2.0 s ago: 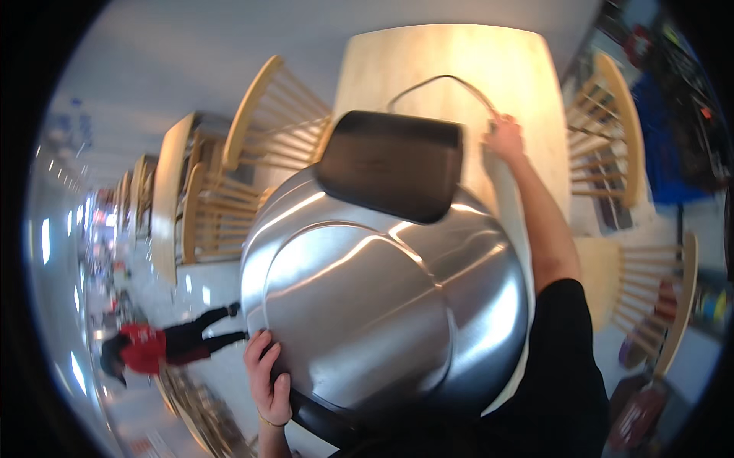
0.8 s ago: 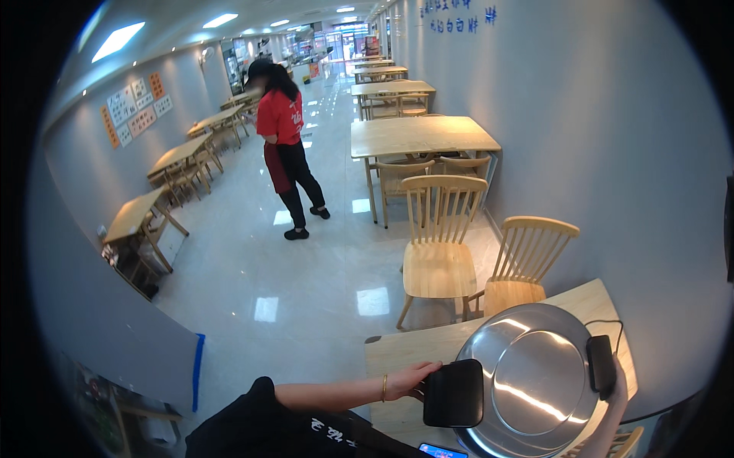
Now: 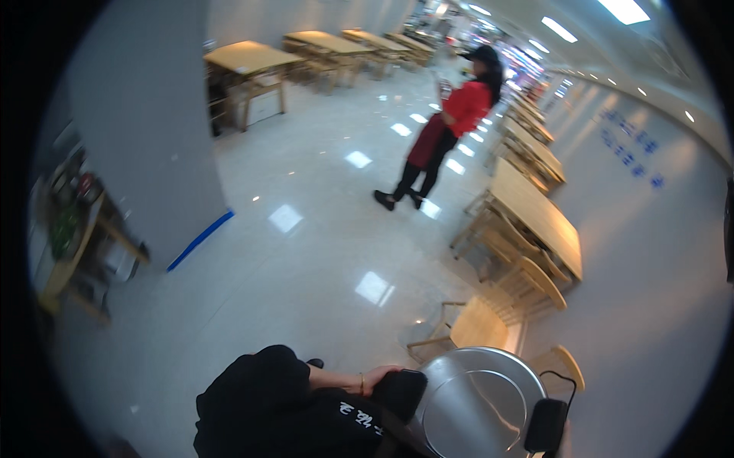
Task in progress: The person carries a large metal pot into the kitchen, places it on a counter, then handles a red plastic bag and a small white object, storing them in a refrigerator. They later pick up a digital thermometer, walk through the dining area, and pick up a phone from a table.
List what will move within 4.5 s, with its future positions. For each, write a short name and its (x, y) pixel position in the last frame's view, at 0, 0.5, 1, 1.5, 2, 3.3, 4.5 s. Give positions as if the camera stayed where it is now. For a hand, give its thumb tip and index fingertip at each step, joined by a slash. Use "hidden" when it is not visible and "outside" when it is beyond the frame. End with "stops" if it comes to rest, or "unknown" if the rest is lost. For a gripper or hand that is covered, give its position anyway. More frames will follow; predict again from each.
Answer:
large steel rice cooker pot with black handles: (477, 410) (421, 348) (313, 326) (152, 304) (80, 311) hidden hidden
left hand: (401, 369)/(408, 379) (330, 342)/(341, 352) (227, 360)/(247, 357) (128, 377)/(139, 369) (94, 390)/(98, 377) unknown
right hand: (569, 422)/(548, 432) (526, 319)/(513, 340) (402, 237)/(393, 256) (179, 186)/(183, 199) (64, 222)/(70, 232) unknown

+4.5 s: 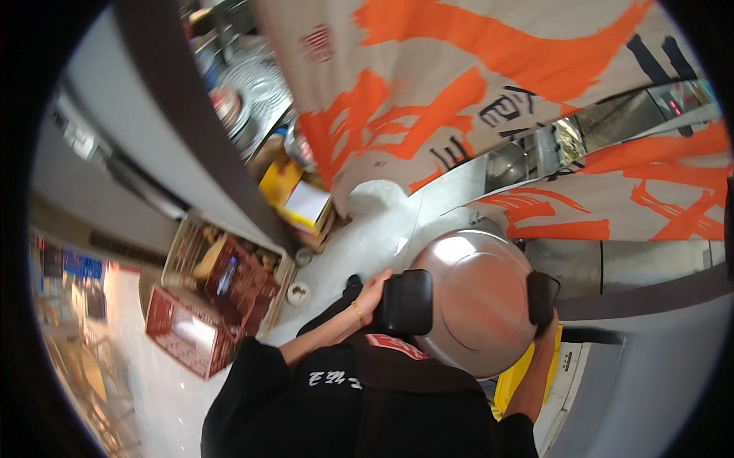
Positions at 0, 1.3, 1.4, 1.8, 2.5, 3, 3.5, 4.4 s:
large steel rice cooker pot with black handles: (473, 302) (487, 129) (487, 120) (481, 91) (489, 68) (484, 62) (485, 44) (479, 43)
left hand: (387, 270)/(396, 279) (431, 107)/(443, 115) (433, 99)/(446, 107) (431, 66)/(442, 73) (450, 47)/(455, 53) (451, 38)/(455, 45) (445, 26)/(454, 33) (445, 27)/(452, 34)
right hand: (554, 307)/(542, 299) (547, 141)/(542, 142) (546, 135)/(542, 136) (538, 115)/(539, 121) (528, 80)/(520, 84) (522, 78)/(515, 79) (525, 55)/(521, 61) (509, 53)/(503, 54)

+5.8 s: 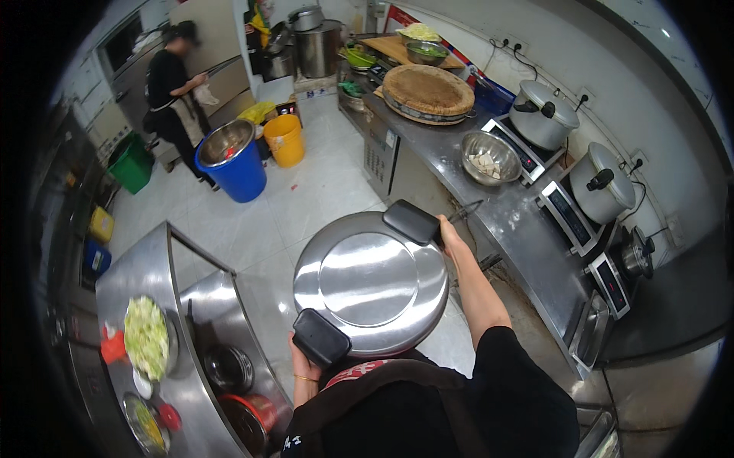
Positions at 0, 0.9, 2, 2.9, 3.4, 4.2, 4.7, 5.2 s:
large steel rice cooker pot with black handles: (370, 283) (325, 175) (330, 99) (305, 73) (287, 89) (284, 83) (281, 81) (274, 58)
left hand: (288, 330)/(311, 321) (262, 201)/(278, 193) (285, 104)/(296, 103) (277, 74)/(284, 73) (270, 87)/(274, 86) (277, 84)/(274, 90) (273, 79)/(277, 86) (271, 21)/(266, 26)
right hand: (437, 215)/(426, 224) (352, 108)/(349, 117) (349, 56)/(347, 63) (313, 38)/(311, 42) (285, 53)/(285, 59) (294, 49)/(292, 53) (280, 41)/(278, 41) (294, 31)/(282, 31)

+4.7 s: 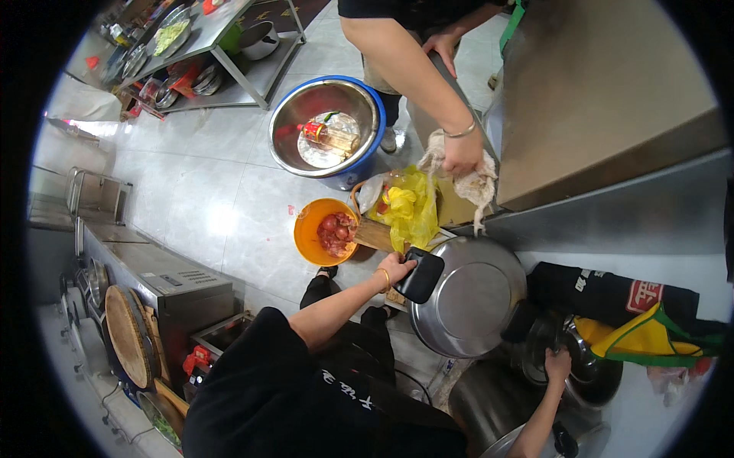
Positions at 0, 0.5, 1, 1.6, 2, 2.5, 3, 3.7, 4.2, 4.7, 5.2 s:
left hand: (416, 262)/(403, 263) (535, 352)/(540, 323) (571, 407)/(585, 385) (358, 327)/(373, 309) (68, 309)/(58, 284) unknown
right hand: (549, 350)/(557, 346) (498, 393)/(532, 366) (563, 399)/(574, 394) (569, 389)/(578, 392) (404, 307)/(408, 313) (311, 232)/(315, 235) (318, 184)/(321, 189) (234, 146)/(236, 151) (193, 131)/(195, 134) (164, 116)/(167, 116) (152, 143)/(154, 144)

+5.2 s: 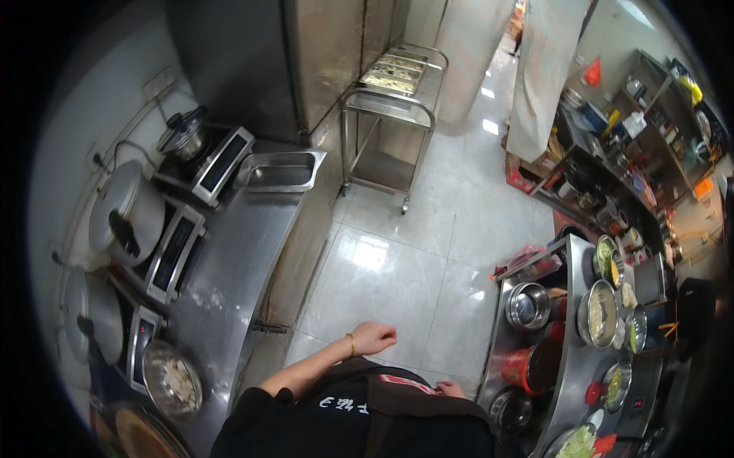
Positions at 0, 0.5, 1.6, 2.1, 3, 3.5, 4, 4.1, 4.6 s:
small pale strip of cooked food: hidden hidden hidden hidden hidden hidden (400, 56) (416, 47) (510, 48)
left hand: (395, 342)/(391, 341) (439, 282)/(436, 286) (464, 134)/(463, 136) (434, 98)/(433, 97) (382, 82)/(378, 81) (380, 82)/(377, 81) (398, 57)/(397, 56) (414, 48)/(413, 46) (506, 47)/(508, 47)
right hand: (437, 385)/(434, 386) (462, 348)/(459, 351) (499, 230)/(497, 235) (519, 191)/(518, 196) (508, 163)/(507, 166) (506, 157)/(504, 160) (499, 157)/(498, 160) (498, 157)/(497, 161) (493, 167)/(490, 171)

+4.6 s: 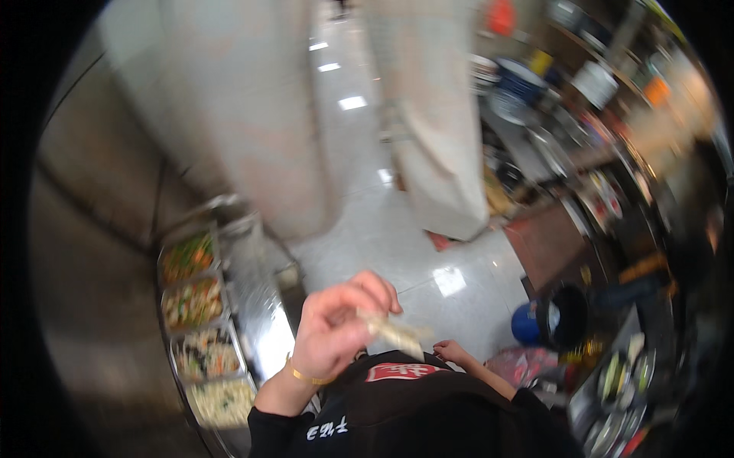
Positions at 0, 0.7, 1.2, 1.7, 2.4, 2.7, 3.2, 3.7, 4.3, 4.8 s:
left hand: (371, 341)/(378, 330) (648, 348)/(644, 358) (613, 322)/(618, 328) (541, 369)/(540, 372) (551, 394)/(548, 391) (556, 366)/(547, 366) (551, 367)/(539, 364) (558, 366)/(544, 361) (542, 411)/(545, 402) outside
right hand: (435, 349)/(432, 350) (476, 384)/(473, 385) (439, 407)/(433, 407) (421, 423)/(415, 421) outside outside outside outside outside outside

